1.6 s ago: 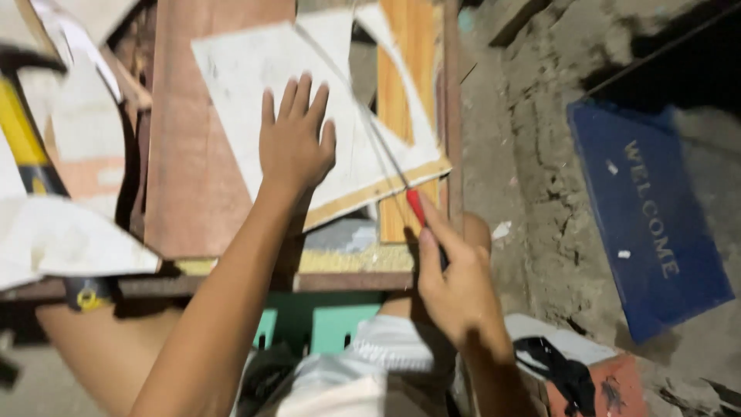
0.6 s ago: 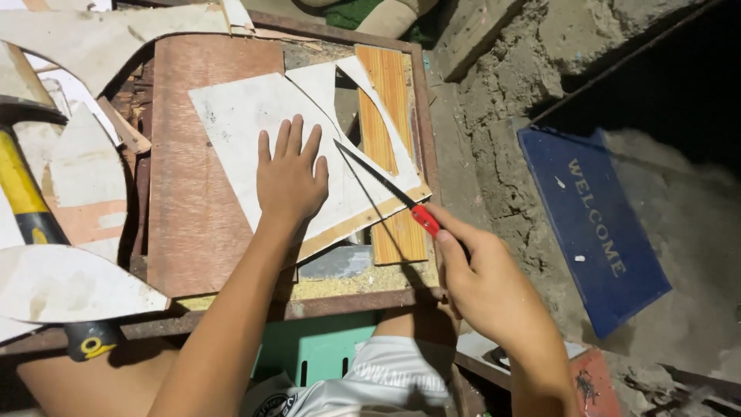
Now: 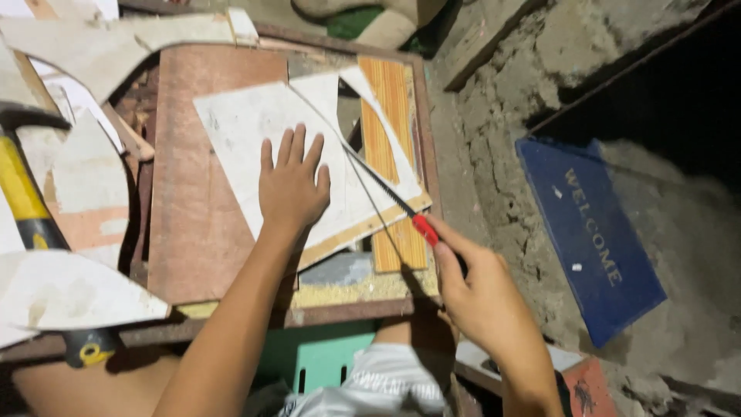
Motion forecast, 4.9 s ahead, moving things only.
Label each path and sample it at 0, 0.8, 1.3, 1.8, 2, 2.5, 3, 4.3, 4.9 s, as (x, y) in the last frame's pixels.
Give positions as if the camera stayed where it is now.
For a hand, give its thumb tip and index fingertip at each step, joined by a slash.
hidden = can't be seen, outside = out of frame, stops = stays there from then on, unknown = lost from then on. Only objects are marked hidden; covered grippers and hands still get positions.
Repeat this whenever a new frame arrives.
hand saw with red and black handle: (418, 220) (362, 197) (354, 165) (361, 149) (375, 163) (412, 241) (412, 229) (355, 153) (395, 231)
right hand: (443, 248)/(425, 214) (368, 217)/(363, 194) (357, 177)/(352, 159) (368, 167)/(364, 146) (390, 189)/(380, 161) (431, 276)/(421, 239) (432, 255)/(425, 224) (356, 162)/(358, 146) (407, 252)/(402, 228)

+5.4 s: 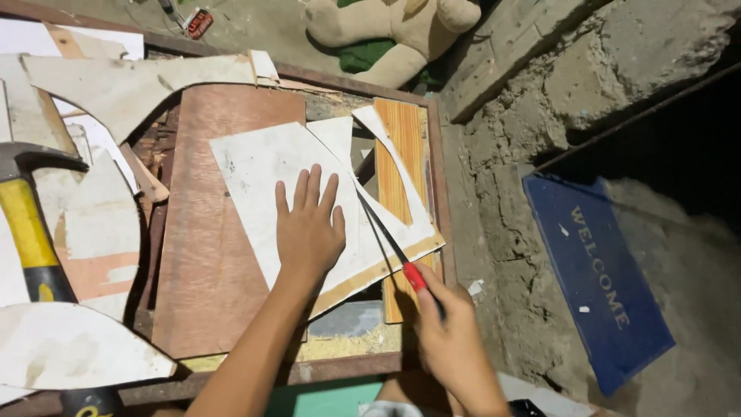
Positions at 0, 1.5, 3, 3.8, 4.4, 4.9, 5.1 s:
hand saw with red and black handle: (409, 268) (410, 261) (371, 229) (421, 295) (401, 266) (393, 260) (407, 279)
right hand: (421, 291)/(415, 262) (423, 286)/(416, 257) (374, 244)/(373, 223) (435, 317)/(433, 288) (422, 292)/(411, 262) (411, 281)/(400, 257) (420, 304)/(417, 270)

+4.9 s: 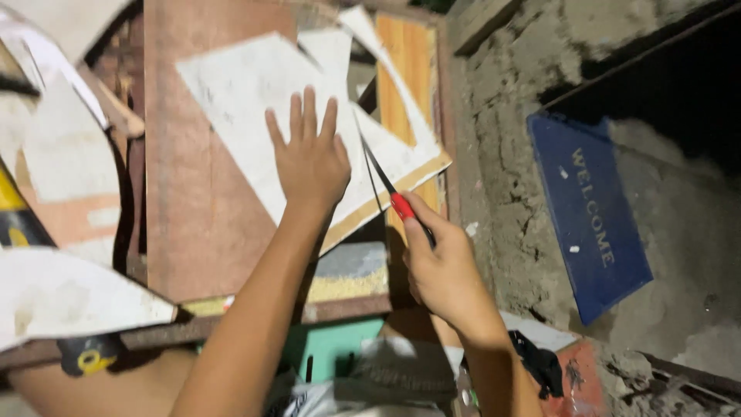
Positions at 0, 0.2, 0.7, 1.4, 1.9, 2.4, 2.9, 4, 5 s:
hand saw with red and black handle: (396, 198) (412, 217) (395, 192) (404, 195) (408, 190) (478, 216) (417, 253) (439, 245) (392, 162)
left hand: (339, 136)/(332, 100) (338, 137)/(333, 98) (338, 137)/(333, 100) (333, 134)/(323, 94) (324, 134)/(314, 92) (325, 138)/(314, 94) (326, 135)/(314, 92) (331, 134)/(318, 91) (333, 136)/(323, 96)
right hand: (416, 219)/(404, 194) (427, 243)/(422, 208) (398, 216)/(399, 194) (406, 245)/(417, 194) (422, 239)/(438, 200) (480, 263)/(481, 225) (425, 296)/(433, 261) (455, 287)/(452, 251) (406, 176)/(407, 156)

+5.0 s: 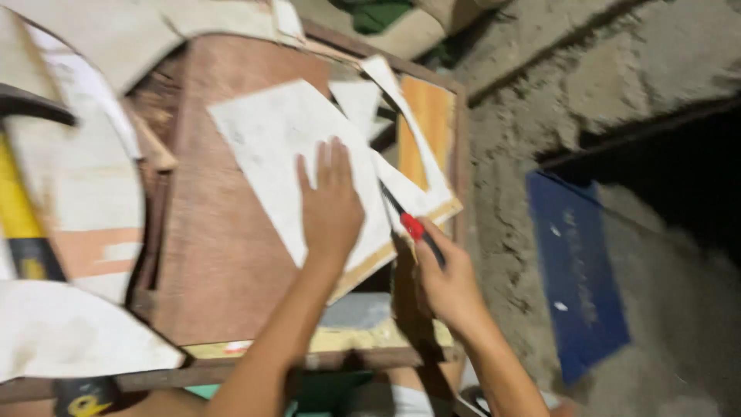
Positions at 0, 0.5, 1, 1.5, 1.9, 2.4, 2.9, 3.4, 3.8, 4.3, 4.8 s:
hand saw with red and black handle: (406, 219) (433, 262) (419, 276) (399, 206) (431, 284) (430, 287) (403, 227) (419, 300) (447, 283) (391, 204) (396, 195)
white plywood sheet with tan edge: (335, 178) (338, 169) (338, 172) (336, 170) (346, 178) (343, 171) (343, 171) (341, 175) (340, 170) (337, 165) (355, 181)
left hand: (350, 182)/(346, 145) (346, 181)/(342, 138) (348, 184)/(346, 141) (347, 181)/(342, 138) (351, 182)/(349, 139) (345, 184)/(346, 140) (347, 183)/(346, 139) (345, 182)/(344, 138) (353, 179)/(351, 138) (351, 184)/(348, 143) (361, 191)/(365, 153)
right hand: (420, 237)/(421, 214) (441, 303)/(439, 261) (440, 322)/(433, 277) (405, 234)/(405, 208) (443, 316)/(436, 279) (436, 329)/(430, 286) (408, 261)/(410, 232) (431, 335)/(428, 297) (464, 321)/(454, 278) (398, 229)/(399, 205) (395, 221)/(401, 200)

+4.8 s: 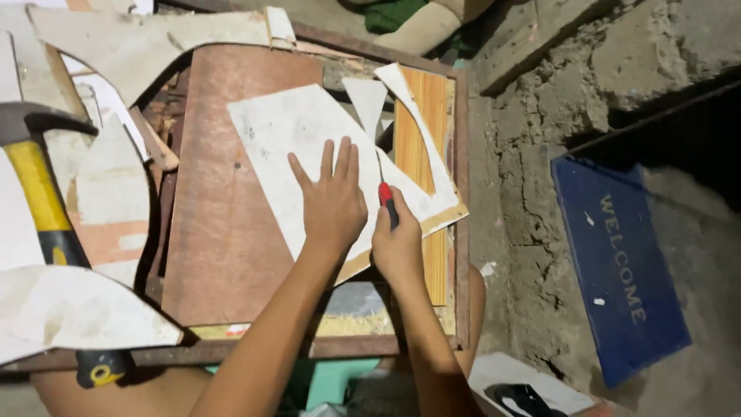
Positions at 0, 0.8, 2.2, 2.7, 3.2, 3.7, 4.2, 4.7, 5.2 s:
hand saw with red and black handle: (384, 190) (445, 319) (423, 290) (388, 219) (390, 212) (390, 211) (382, 185) (447, 279) (468, 338)
left hand: (352, 188)/(355, 151) (357, 186)/(356, 148) (355, 191)/(357, 151) (356, 190)/(360, 153) (356, 195)/(359, 162) (369, 204)/(365, 169) (367, 207)/(362, 170) (371, 213)/(367, 174) (372, 211)/(367, 172)
right hand: (383, 215)/(392, 195) (462, 365)/(449, 320) (437, 315)/(437, 281) (391, 234)/(396, 212) (511, 360)/(502, 279) (388, 237)/(406, 214) (383, 205)/(391, 187) (470, 340)/(466, 292) (494, 398)/(490, 351)

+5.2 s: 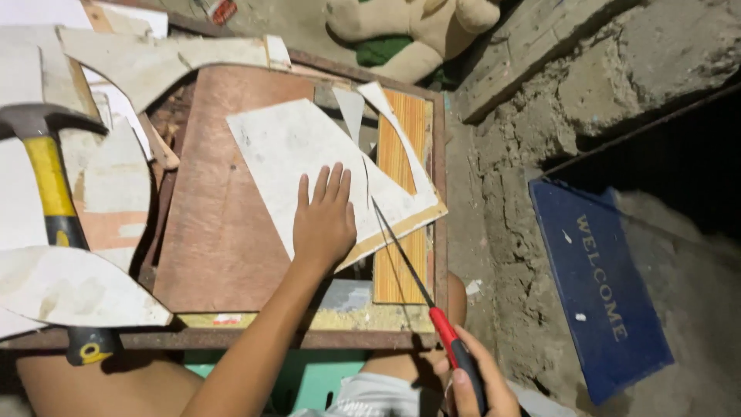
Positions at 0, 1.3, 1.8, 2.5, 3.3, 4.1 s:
hand saw with red and black handle: (435, 312) (369, 208) (368, 205) (376, 167) (393, 236) (451, 327)
right hand: (457, 363)/(456, 326) (370, 222)/(376, 203) (368, 224)/(374, 204) (375, 194)/(365, 174) (406, 286)/(412, 239) (470, 376)/(471, 338)

